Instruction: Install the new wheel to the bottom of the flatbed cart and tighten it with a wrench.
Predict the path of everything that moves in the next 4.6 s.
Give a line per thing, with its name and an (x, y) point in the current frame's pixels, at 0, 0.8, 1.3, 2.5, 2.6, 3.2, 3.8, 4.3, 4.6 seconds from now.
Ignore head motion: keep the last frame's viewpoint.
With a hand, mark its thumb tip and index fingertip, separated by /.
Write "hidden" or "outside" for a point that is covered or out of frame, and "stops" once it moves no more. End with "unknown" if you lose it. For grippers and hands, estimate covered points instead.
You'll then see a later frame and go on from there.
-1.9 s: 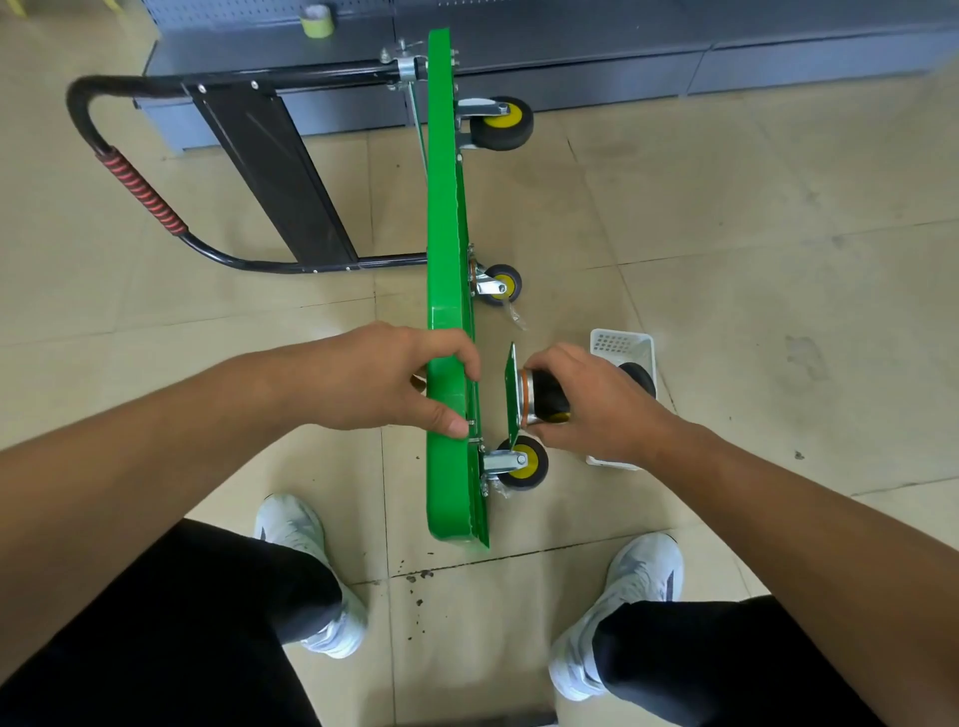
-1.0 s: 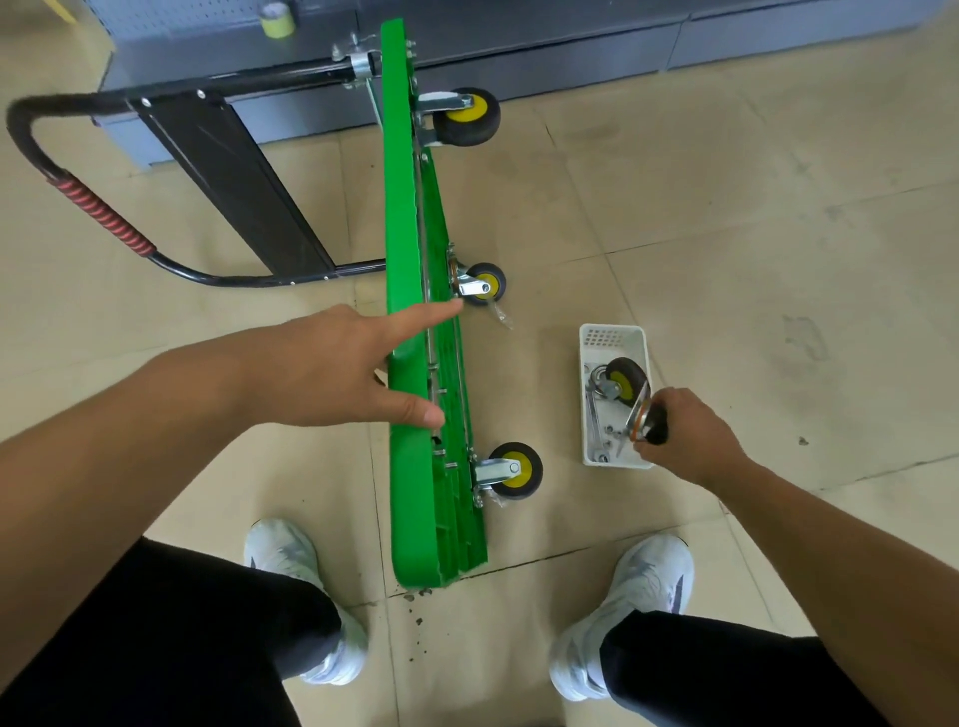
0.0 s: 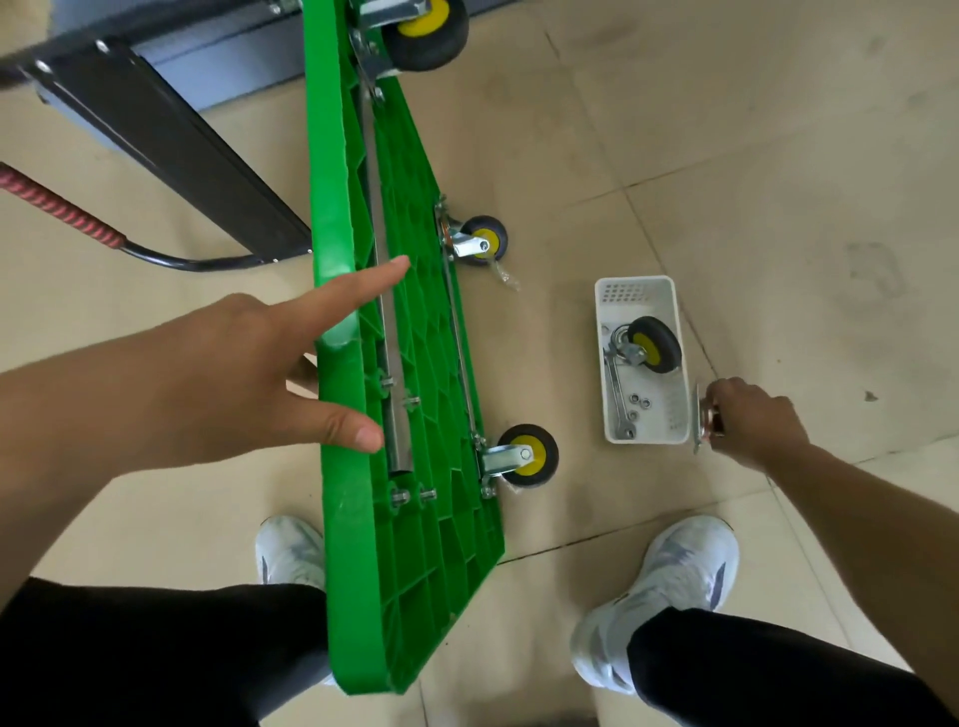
black and yellow caster wheel: (709, 418) (705, 427) (705, 427) (710, 447) stops
left hand: (393, 451)/(408, 250) (381, 447)/(410, 253) (397, 445)/(413, 256) (385, 447)/(384, 236) (376, 453)/(385, 236) (387, 451)/(404, 251) (392, 454)/(410, 251) (385, 448)/(398, 236) (378, 450)/(395, 236)
right hand: (715, 440)/(715, 408) (717, 446)/(720, 411) (704, 439)/(703, 386) (638, 395)/(653, 341) (632, 393)/(648, 338) (637, 372)/(654, 325) (636, 350)/(653, 324) (652, 339)/(653, 320) (661, 330)/(665, 311)

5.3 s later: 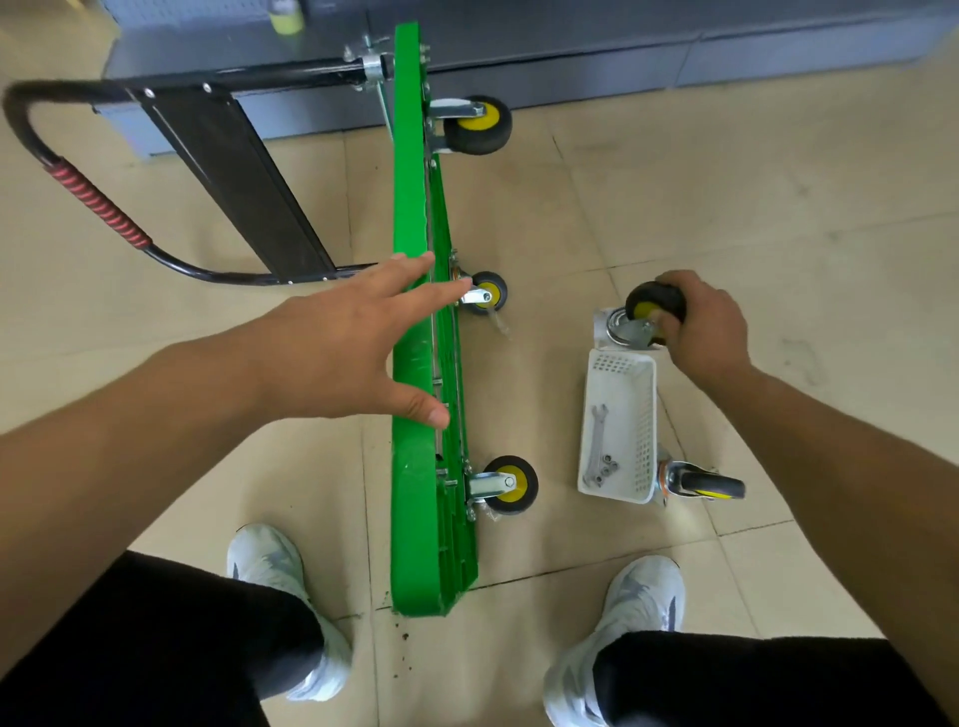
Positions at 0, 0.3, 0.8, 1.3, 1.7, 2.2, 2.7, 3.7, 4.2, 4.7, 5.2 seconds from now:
black and yellow caster wheel: (641, 315) (622, 291) (545, 349) (538, 402) (524, 434) (531, 431) (519, 448) (515, 457) (511, 468) (494, 436) (477, 439)
left hand: (450, 425)/(472, 272) (448, 426)/(464, 280) (386, 467)/(446, 346) (389, 458)/(464, 360) (370, 419)/(455, 358) (376, 411)/(465, 374) (377, 426)/(450, 421) (388, 447)/(440, 434) (402, 446)/(449, 430) (403, 459)/(450, 443) (397, 442)/(445, 432)
right hand: (658, 313)/(661, 284) (643, 273)/(660, 233) (586, 326)/(594, 294) (574, 377)/(575, 384) (552, 423)/(555, 438) (562, 411)/(558, 425) (550, 427)/(546, 445) (547, 430)/(539, 451) (527, 441)/(527, 427) (477, 490)/(472, 398) (454, 470)/(449, 409)

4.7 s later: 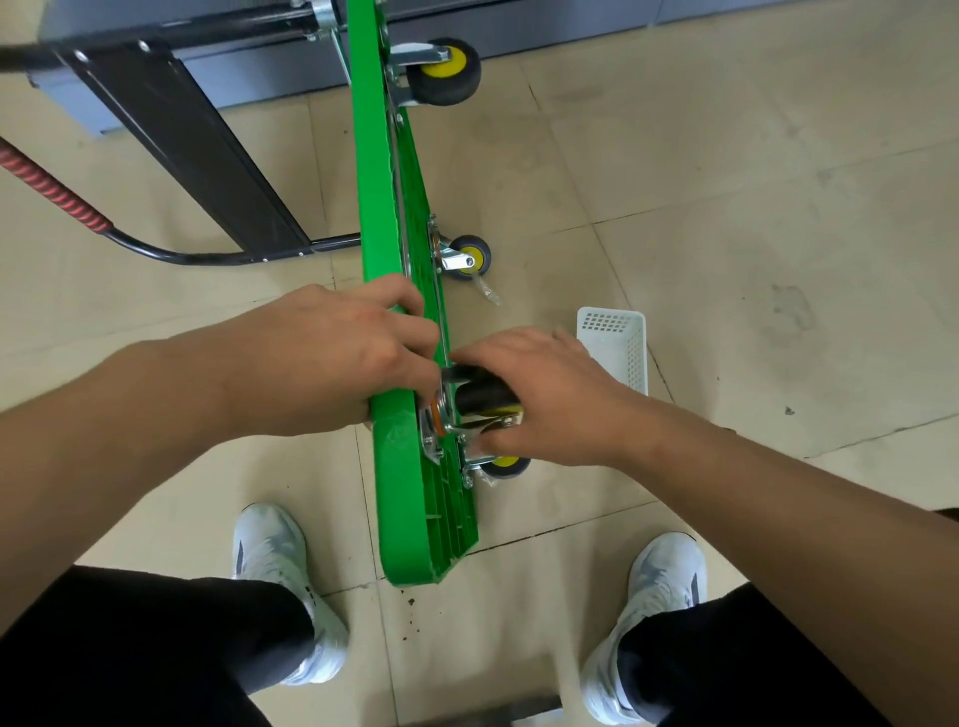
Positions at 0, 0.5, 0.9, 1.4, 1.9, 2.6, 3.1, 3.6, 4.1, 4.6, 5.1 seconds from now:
black and yellow caster wheel: (477, 399) (460, 403) (458, 404) (489, 398) (498, 395) (495, 379) (500, 380) (497, 391) (491, 396) (474, 404) (479, 401)
small metal nut: hidden hidden hidden hidden hidden hidden hidden (569, 334) (511, 293) (470, 319) (430, 344)
left hand: (384, 428)/(431, 409) (377, 412)/(425, 398) (371, 412)/(423, 403) (383, 411)/(431, 398) (393, 414)/(437, 400) (379, 386)/(430, 402) (367, 378)/(428, 403) (360, 405)/(433, 407) (379, 404)/(430, 393) (371, 406)/(426, 399) (373, 413)/(424, 404)
right hand: (463, 454)/(452, 363) (438, 436)/(429, 375) (439, 440)/(434, 378) (492, 336)/(487, 277) (592, 379)/(590, 354) (586, 429)/(592, 422) (583, 437)/(592, 426) (570, 341)/(567, 329) (518, 308)/(506, 289) (440, 355)/(436, 332) (432, 354)/(432, 338)

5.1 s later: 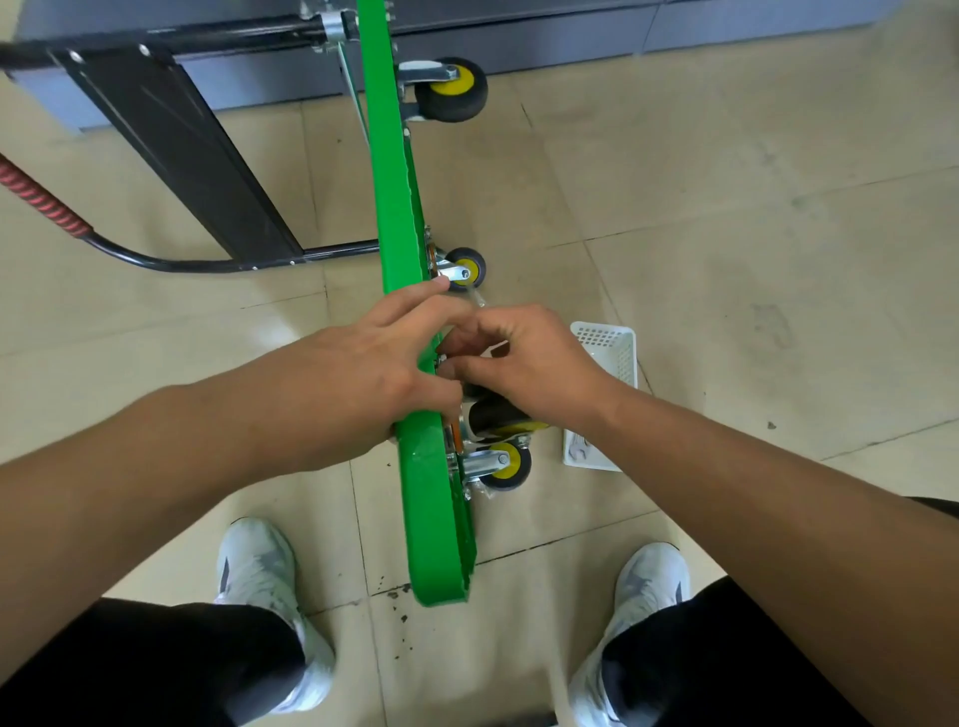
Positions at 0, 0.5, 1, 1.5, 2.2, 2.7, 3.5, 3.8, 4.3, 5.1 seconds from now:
small metal nut: (444, 360) (442, 362) (442, 365) (442, 364) (454, 351) (462, 348) (442, 362) stops
right hand: (446, 370)/(446, 354) (449, 377)/(452, 356) (445, 380)/(454, 356) (447, 370)/(444, 355) (463, 361)/(453, 350) (471, 360)/(464, 344) (448, 377)/(451, 354) (441, 368)/(443, 354) (440, 372)/(447, 359) (445, 369)/(451, 355)

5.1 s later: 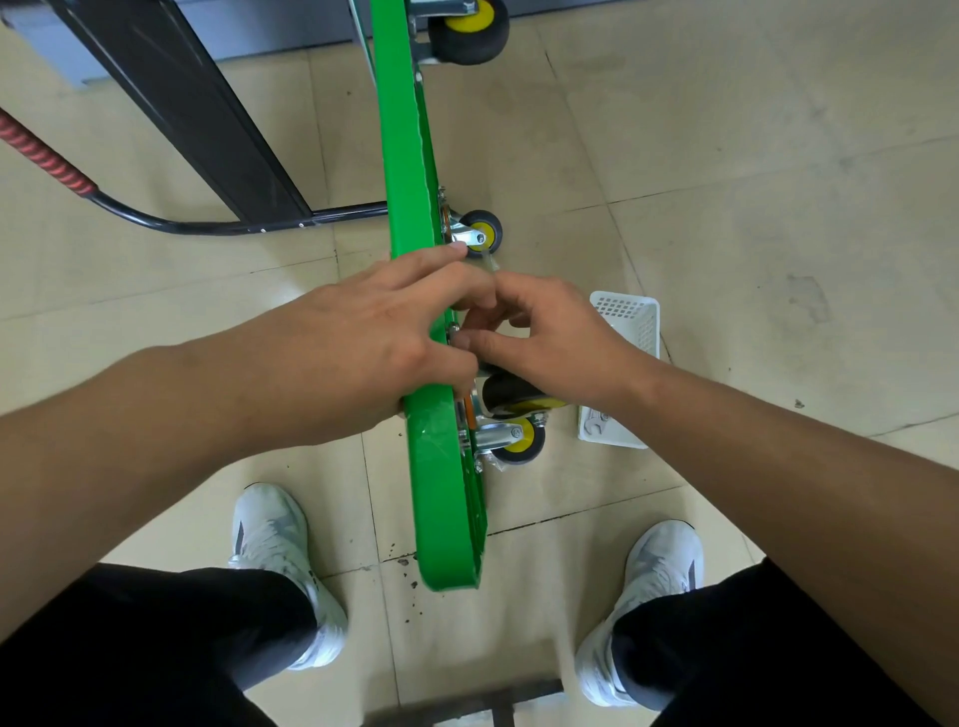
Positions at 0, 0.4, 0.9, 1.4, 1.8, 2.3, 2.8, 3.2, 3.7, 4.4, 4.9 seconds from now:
black and yellow caster wheel: (509, 394) (511, 395) (510, 397) (507, 398) (507, 398) (507, 398) (508, 398) (508, 397) (517, 389) (531, 391) (530, 387)
right hand: (457, 339)/(464, 324) (458, 337)/(461, 331) (461, 339)/(463, 321) (463, 340)/(458, 325) (461, 339)/(461, 326) (458, 344)/(468, 328) (461, 341)/(468, 326) (462, 343)/(472, 325) (474, 315)/(473, 297) (602, 373)/(600, 345) (606, 411)/(607, 400)

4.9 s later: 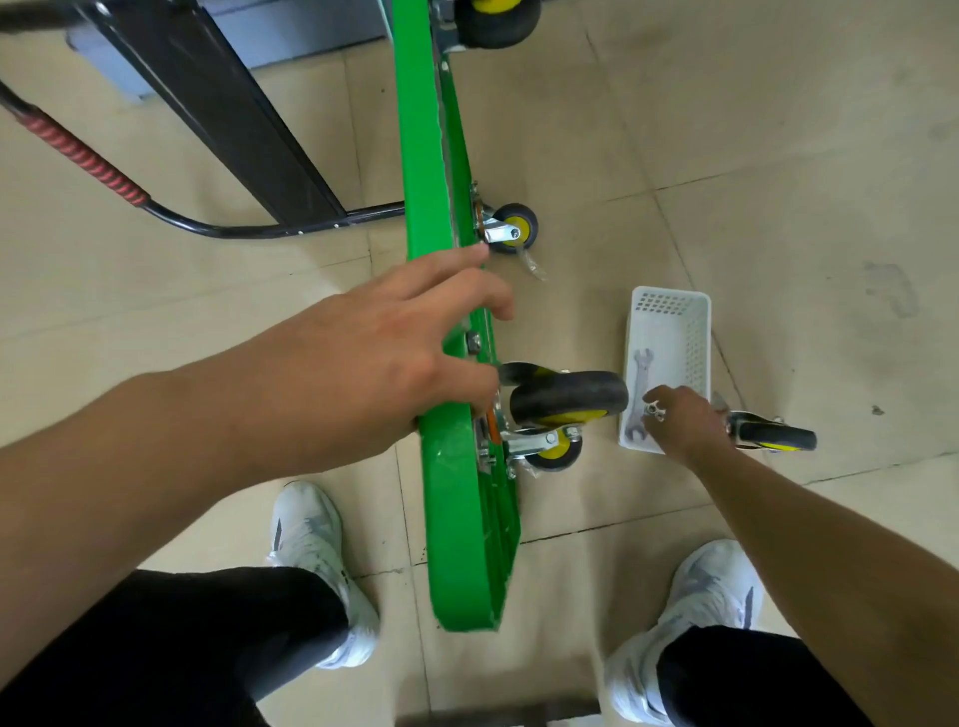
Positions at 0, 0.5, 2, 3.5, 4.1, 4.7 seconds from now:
small metal nut: hidden hidden (659, 321) (507, 442) (495, 445) (494, 445)
left hand: (427, 417)/(476, 408) (425, 366)/(471, 411) (440, 419)/(491, 406) (429, 418)/(477, 406) stops
right hand: (648, 416)/(649, 404) (639, 426)/(659, 413) (672, 328)/(656, 328) (516, 459)/(512, 431) (495, 458)/(493, 437) (495, 457)/(497, 440)

